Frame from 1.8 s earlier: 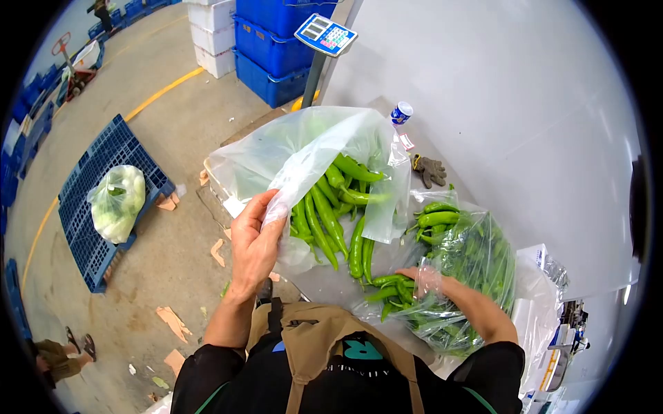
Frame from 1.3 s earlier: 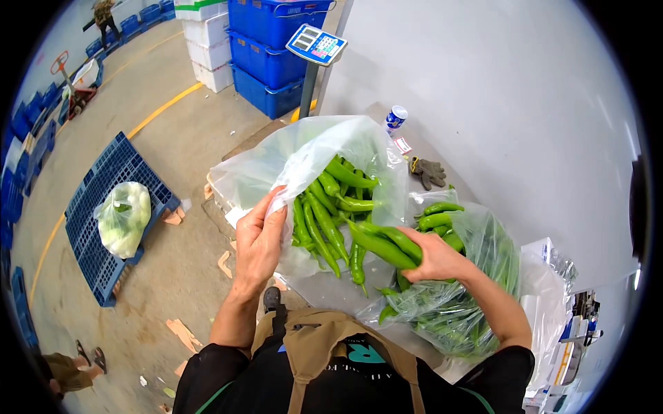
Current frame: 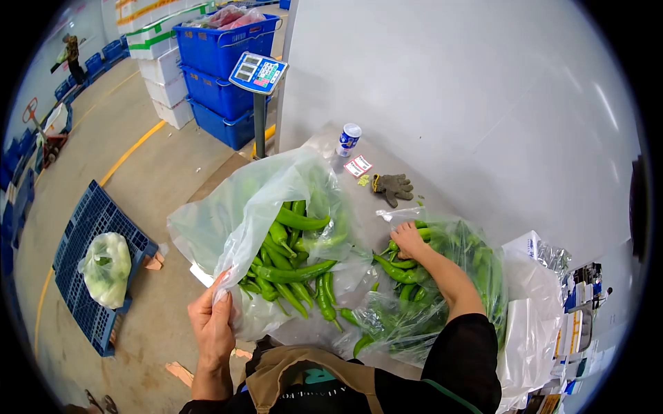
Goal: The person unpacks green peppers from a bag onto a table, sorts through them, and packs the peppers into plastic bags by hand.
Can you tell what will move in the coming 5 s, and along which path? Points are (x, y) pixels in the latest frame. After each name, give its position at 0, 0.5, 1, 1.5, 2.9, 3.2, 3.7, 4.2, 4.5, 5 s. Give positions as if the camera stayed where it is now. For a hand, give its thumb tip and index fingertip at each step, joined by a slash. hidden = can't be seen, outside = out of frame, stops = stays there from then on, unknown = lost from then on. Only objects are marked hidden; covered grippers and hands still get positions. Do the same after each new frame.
translucent white plastic bag of peppers: (267, 236) (268, 238) (256, 245) (290, 242) (279, 255) (293, 248) (284, 256) (270, 259) (236, 261) (199, 263)
handful of green peppers: (408, 238) (409, 251) (308, 264) (264, 285) hidden hidden hidden hidden hidden hidden
handful of green peppers: hidden hidden hidden (410, 274) (281, 215) (267, 238) (270, 237) (270, 237) hidden hidden
handful of green peppers: hidden hidden hidden hidden hidden hidden (370, 266) (361, 315) (362, 309) (280, 302)
left hand: (225, 290)/(228, 269) (229, 285)/(231, 265) (243, 284)/(244, 260) (226, 301)/(228, 277) (217, 294)/(227, 275) (206, 292)/(217, 275) (208, 289)/(219, 271) (214, 297)/(223, 281) (230, 312)/(223, 283) (217, 309)/(228, 294)
right hand: (401, 251)/(395, 237) (402, 255)/(396, 245) (303, 272)/(300, 253) (248, 262)/(248, 259) (242, 259)/(236, 247) (217, 267)/(219, 260) (377, 260)/(372, 250) (367, 341)/(373, 306) (370, 332)/(378, 306) (314, 322)/(314, 280)

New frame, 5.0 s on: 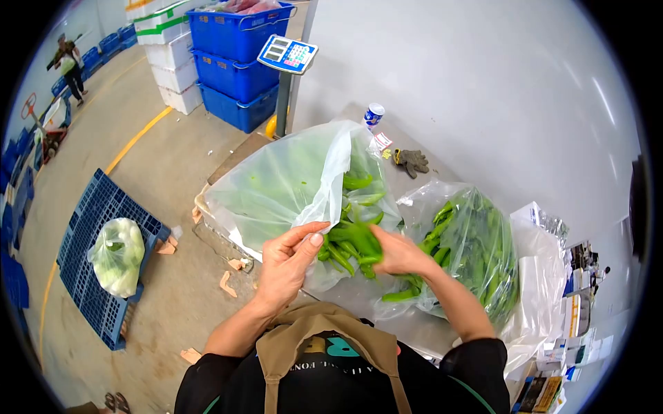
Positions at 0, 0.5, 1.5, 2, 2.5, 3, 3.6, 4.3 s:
translucent white plastic bag of peppers: (298, 197) (296, 201) (297, 150) (229, 108) (227, 150) (234, 164) (238, 131) (245, 129)
handful of green peppers: (355, 240) (329, 225) hidden hidden hidden hidden hidden hidden
left hand: (319, 238)/(325, 226) (305, 240)/(304, 224) (188, 85)/(189, 77) (145, 81)/(144, 80) (175, 129)/(175, 129) (179, 164)/(179, 166) (190, 93)/(192, 95) (202, 93)/(205, 92)
right hand: (375, 265)/(371, 227) (362, 213)/(364, 206) (443, 104)/(441, 106) outside/(340, 2) (287, 84)/(288, 84) (269, 113)/(271, 117) (287, 84)/(287, 88) (300, 91)/(301, 94)

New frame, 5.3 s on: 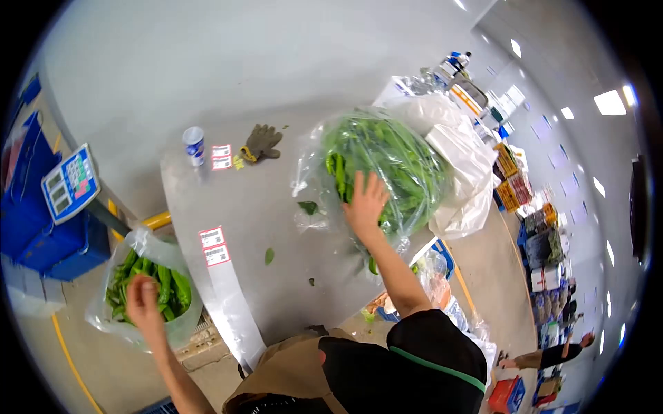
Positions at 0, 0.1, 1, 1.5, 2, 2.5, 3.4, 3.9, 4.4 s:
large clear plastic bag: (378, 174) (378, 174) (381, 182) (363, 190) (351, 199) (362, 213) (384, 189) (405, 158) (421, 131)
heap of green peppers: (381, 174) (385, 174) (381, 182) (357, 194) (350, 200) (346, 222) (360, 201) (352, 204) (343, 208)
left hand: (146, 286)/(143, 278) (208, 266)/(209, 261) (358, 199)/(360, 201) (331, 216)/(333, 220) (312, 186)/(299, 177) (378, 137)/(368, 135) (414, 88)/(412, 92) unknown
right hand: (350, 200)/(358, 178) (392, 201)/(401, 184) (424, 141)/(422, 146) (402, 141)/(400, 150) (379, 122)/(378, 127) (447, 159)/(443, 163) (473, 192)/(467, 186) unknown

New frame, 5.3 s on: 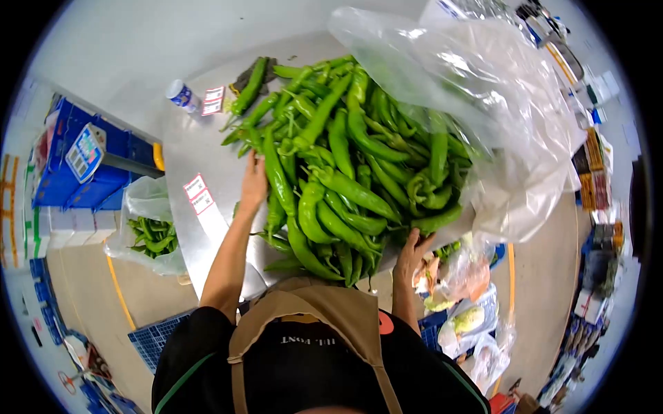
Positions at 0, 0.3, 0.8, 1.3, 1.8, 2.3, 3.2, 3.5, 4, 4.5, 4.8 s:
translucent white plastic bag of peppers: (148, 228) (148, 228) (148, 228) (148, 228) (148, 228) (148, 228) (150, 241) (157, 234) (135, 246) stops
handful of green peppers: hidden hidden (244, 193) (244, 193) (255, 166) (172, 216) hidden hidden hidden hidden hidden
handful of green peppers: hidden hidden hidden (297, 218) (297, 218) (297, 218) (290, 201) (304, 192) (228, 185) (104, 212) (70, 251)
left hand: (265, 158)/(255, 151) (241, 219)/(236, 207) (245, 273)/(233, 257) (230, 231)/(232, 221) (277, 181)/(246, 176) (174, 234)/(175, 203) (143, 237)/(128, 238) (142, 231)/(137, 226) (99, 279)/(103, 265) (99, 275)/(104, 263) (99, 283)/(103, 268)
right hand: (416, 231)/(434, 226) (394, 252)/(420, 245) (385, 262)/(405, 250) (319, 261)/(353, 237) (323, 234)/(331, 195) (337, 230)/(331, 188) (333, 218)/(325, 178) (335, 211)/(337, 171) (273, 196)/(275, 159) (143, 190)/(162, 134) (89, 229)/(90, 198)

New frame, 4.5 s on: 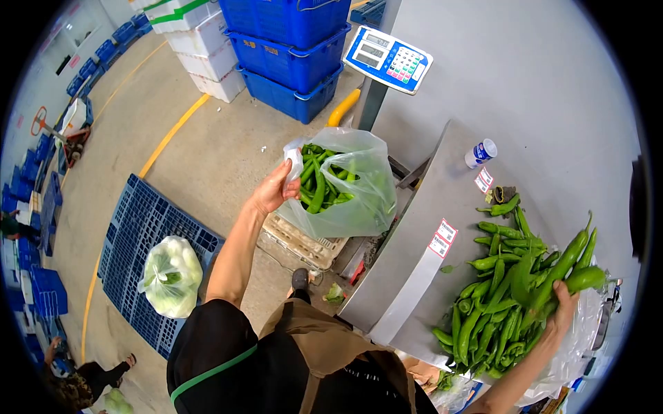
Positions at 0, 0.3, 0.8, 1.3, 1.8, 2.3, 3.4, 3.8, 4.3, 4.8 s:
handful of green peppers: (561, 274) (474, 183) (305, 186) hidden hidden hidden hidden hidden hidden hidden
bunch of long green peppers: hidden hidden hidden hidden (507, 297) (509, 289) (534, 290) (532, 262) (391, 221) (320, 192)
left hand: (289, 159)/(303, 155) (277, 164)/(295, 157) (249, 162)/(277, 156) (278, 170)/(292, 169) (381, 201)/(375, 185) (507, 296)/(495, 286) (530, 318)/(544, 294) (523, 302)/(536, 267) (385, 243)/(399, 229) (289, 191)/(309, 185)
right hand: (558, 283)/(568, 268) (478, 193)/(490, 173) (340, 202)/(357, 192) (441, 235)/(445, 224) (502, 323)/(501, 331) (505, 299)/(515, 302) (539, 301)/(546, 294) (542, 273)/(557, 259) (389, 213)/(403, 180) (291, 178)/(307, 167)

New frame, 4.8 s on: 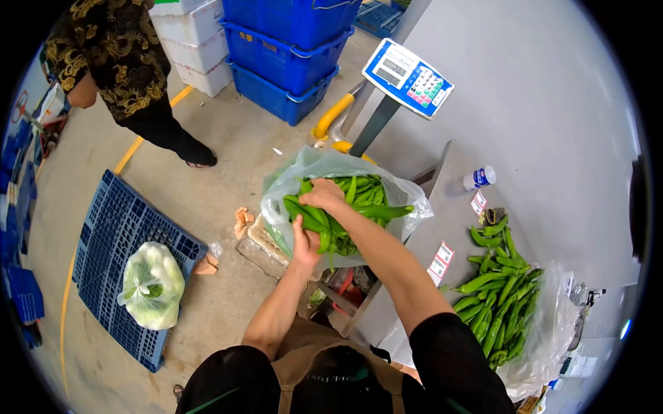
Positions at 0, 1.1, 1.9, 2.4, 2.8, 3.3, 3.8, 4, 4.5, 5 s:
bunch of long green peppers: (329, 215) (344, 211) hidden hidden hidden hidden hidden hidden hidden hidden
bunch of long green peppers: hidden hidden (471, 336) (461, 339) (468, 337) (478, 332) (486, 334) (493, 334) (413, 276) (352, 201)
left hand: (299, 214)/(318, 207) (295, 191)/(276, 188) (465, 319)/(459, 305) (467, 326)/(469, 299) (472, 333)/(476, 317) (479, 334)/(483, 325) (482, 339)/(487, 328) (495, 345)/(501, 328) (408, 296)/(405, 282) (336, 199)/(342, 199)
right hand: (301, 199)/(315, 186) (410, 181)/(418, 155) (455, 374)/(473, 378) (445, 360)/(447, 364) (463, 337)/(464, 344) (471, 336)/(470, 337) (474, 343)/(479, 341) (476, 346)/(484, 346) (416, 310)/(428, 272) (352, 196)/(358, 176)

